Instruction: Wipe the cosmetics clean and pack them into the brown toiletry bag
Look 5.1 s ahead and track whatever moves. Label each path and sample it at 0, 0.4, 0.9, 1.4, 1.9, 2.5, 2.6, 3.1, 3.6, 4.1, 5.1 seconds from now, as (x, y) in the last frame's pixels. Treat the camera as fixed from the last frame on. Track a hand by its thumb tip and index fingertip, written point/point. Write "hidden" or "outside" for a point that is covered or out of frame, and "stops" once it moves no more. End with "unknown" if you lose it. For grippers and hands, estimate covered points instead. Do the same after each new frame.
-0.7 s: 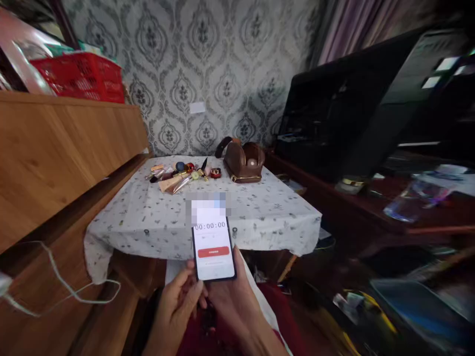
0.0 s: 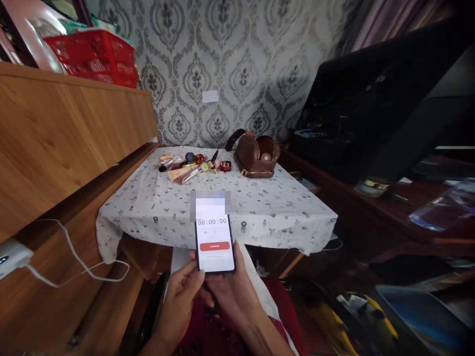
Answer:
smartphone: (214, 235) (206, 234) (170, 215) (115, 196) (107, 195) (97, 194) (97, 194) (97, 194) hidden hidden hidden
brown toiletry bag: (256, 156) (256, 156) (256, 156) (256, 156) (256, 156) (256, 156) (256, 156) (256, 156) (260, 152) (256, 153) (247, 164)
left hand: (206, 269)/(213, 261) (198, 265)/(203, 254) (161, 238)/(166, 234) (114, 204)/(118, 205) unknown
right hand: (230, 240)/(200, 245) (220, 237)/(194, 244) (222, 241)/(198, 243) (221, 243)/(200, 246) (223, 245)/(202, 249) (233, 236)/(213, 242) (238, 222)/(220, 229) (258, 158)/(262, 152) (251, 152)/(254, 152) (245, 155)/(247, 156) (235, 161)/(237, 159)

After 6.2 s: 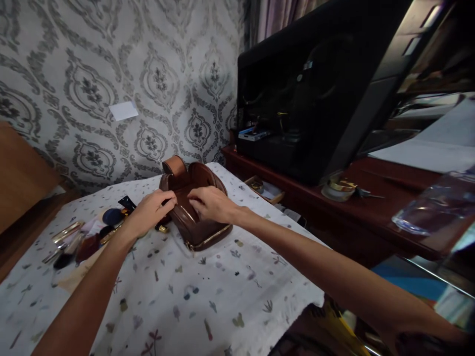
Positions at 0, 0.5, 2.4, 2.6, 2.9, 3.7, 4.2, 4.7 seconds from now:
brown toiletry bag: (199, 206) (200, 206) (207, 208) (209, 208) (200, 206) (202, 209) (198, 207) (198, 207)
dark red jar with rose-gold lid: hidden hidden (160, 211) hidden hidden hidden hidden (153, 220)
left hand: (176, 199)/(175, 209) (174, 199)/(178, 208) (151, 202)/(154, 195) (165, 199)/(174, 182) (168, 207)/(185, 199) (165, 212)/(173, 210) (161, 226)/(164, 214) (156, 224)/(159, 214)
right hand: (194, 200)/(189, 202) (184, 201)/(186, 194) (169, 145)/(172, 143) (166, 147)/(170, 145) (186, 181)/(192, 186) (224, 218)/(221, 229) (196, 243)/(174, 230) (152, 252)/(149, 228)

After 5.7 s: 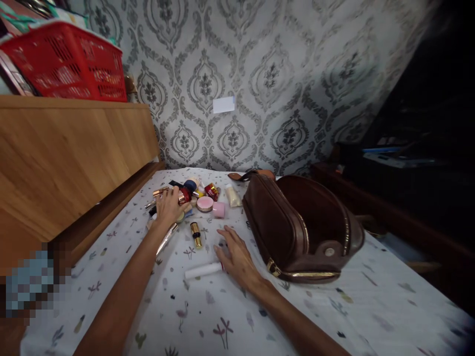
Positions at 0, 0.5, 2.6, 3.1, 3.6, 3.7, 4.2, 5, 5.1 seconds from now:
blue cloth: hidden (186, 218) (201, 205) (208, 271) (209, 268) (208, 268) (212, 267) stops
dark red jar with rose-gold lid: (183, 197) (157, 190) (141, 198) stops
slim white tube: (203, 270) (201, 271) hidden (228, 226) stops
left hand: (188, 201)/(180, 193) (163, 193)/(153, 187) (187, 216)/(189, 200) (174, 202)/(174, 192) (174, 184)/(168, 182) (174, 184)/(170, 182) (183, 204)/(191, 198) (209, 191)/(211, 180) (213, 192)/(214, 184)
right hand: (217, 247)/(217, 231) (201, 280)/(197, 249) (217, 191)/(214, 196) (203, 238)/(207, 248) (203, 239)/(208, 251) (203, 238)/(208, 250) (205, 239)/(210, 251) stops

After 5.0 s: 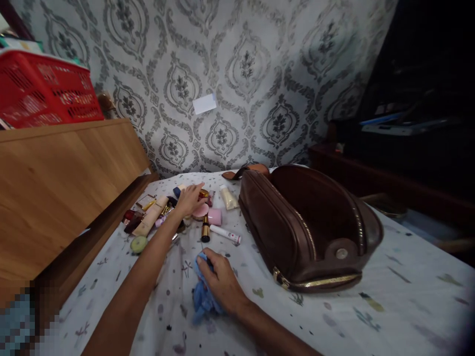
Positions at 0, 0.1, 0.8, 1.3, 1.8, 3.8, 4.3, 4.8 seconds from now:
blue cloth: (205, 295) (205, 295) (204, 294) (204, 294) (204, 295) (196, 290) stops
dark red jar with rose-gold lid: (131, 218) (131, 218) (131, 218) (131, 218) (131, 218) (132, 215) (173, 229) (176, 244)
long peach tube: (150, 217) (150, 217) (150, 217) (150, 217) (163, 205) (202, 215) stops
left hand: (200, 198)/(202, 186) (206, 198)/(205, 189) (233, 207)/(236, 199) (204, 191)/(202, 183) (166, 211)/(167, 203) (137, 208)/(132, 205) (171, 239)/(174, 222) (139, 222)/(136, 214)
right hand: (197, 257)/(204, 270) (197, 258)/(205, 270) (198, 258)/(205, 270) (197, 258)/(204, 270) (196, 258)/(202, 269) (188, 282)/(184, 266) (190, 276)/(186, 253) (190, 276)/(187, 260)

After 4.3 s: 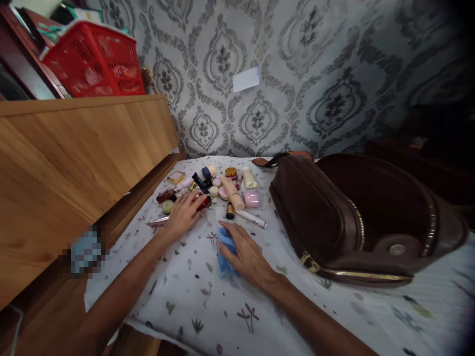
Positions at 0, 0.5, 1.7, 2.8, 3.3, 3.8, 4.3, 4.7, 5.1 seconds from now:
blue cloth: (225, 252) (224, 253) (225, 255) (178, 212) (184, 213) (209, 228) (200, 226) (203, 229) (213, 234)
dark red jar with rose-gold lid: (203, 202) (207, 215) (207, 215) (207, 215) (205, 214) (213, 234) (212, 236) (214, 235) (222, 237)
metallic rose tube: (159, 222) (159, 222) (168, 211) (157, 214) stops
left hand: (201, 211)/(205, 196) (171, 193)/(169, 186) (167, 216)/(170, 204) (183, 206)/(183, 209) (186, 209)/(186, 204) (215, 230)/(216, 218) (203, 217)/(202, 226) (208, 226)/(213, 218) (218, 242)/(222, 241)
right hand: (220, 242)/(217, 224) (219, 242)/(216, 229) (220, 241)/(216, 234) (229, 225)/(226, 221) (203, 221)/(207, 206) (207, 243)/(211, 210) (206, 244)/(209, 228) (209, 245)/(212, 210) (212, 243)/(221, 205)

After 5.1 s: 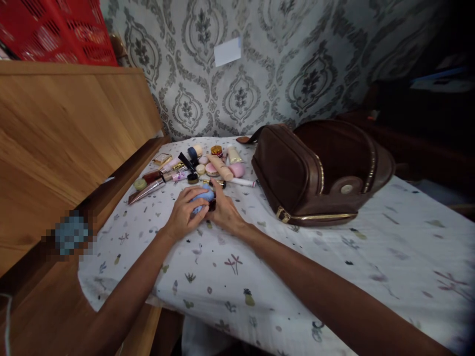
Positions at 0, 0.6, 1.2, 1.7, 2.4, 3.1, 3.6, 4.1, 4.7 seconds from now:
blue cloth: (202, 200) (184, 194) (203, 200) (188, 198) (196, 196) (194, 196) (188, 196) (192, 194) (193, 199)
dark red jar with rose-gold lid: (210, 203) (207, 199) (210, 205) (205, 201) (210, 201) (210, 200) (200, 195) (208, 196) (213, 196)
left hand: (207, 206)/(210, 206) (185, 196)/(184, 178) (202, 203)/(205, 193) (191, 191)/(187, 207) (195, 199)/(197, 196) (196, 196)/(193, 202) (195, 191)/(198, 196) (196, 196)/(197, 185) (194, 204)/(201, 198)
right hand: (202, 211)/(208, 177) (201, 208)/(210, 177) (205, 209)/(201, 197) (201, 210)/(204, 194) (202, 209)/(205, 186) (202, 209)/(206, 198) (204, 202)/(206, 190) (204, 200)/(209, 193) (206, 192)/(212, 187)

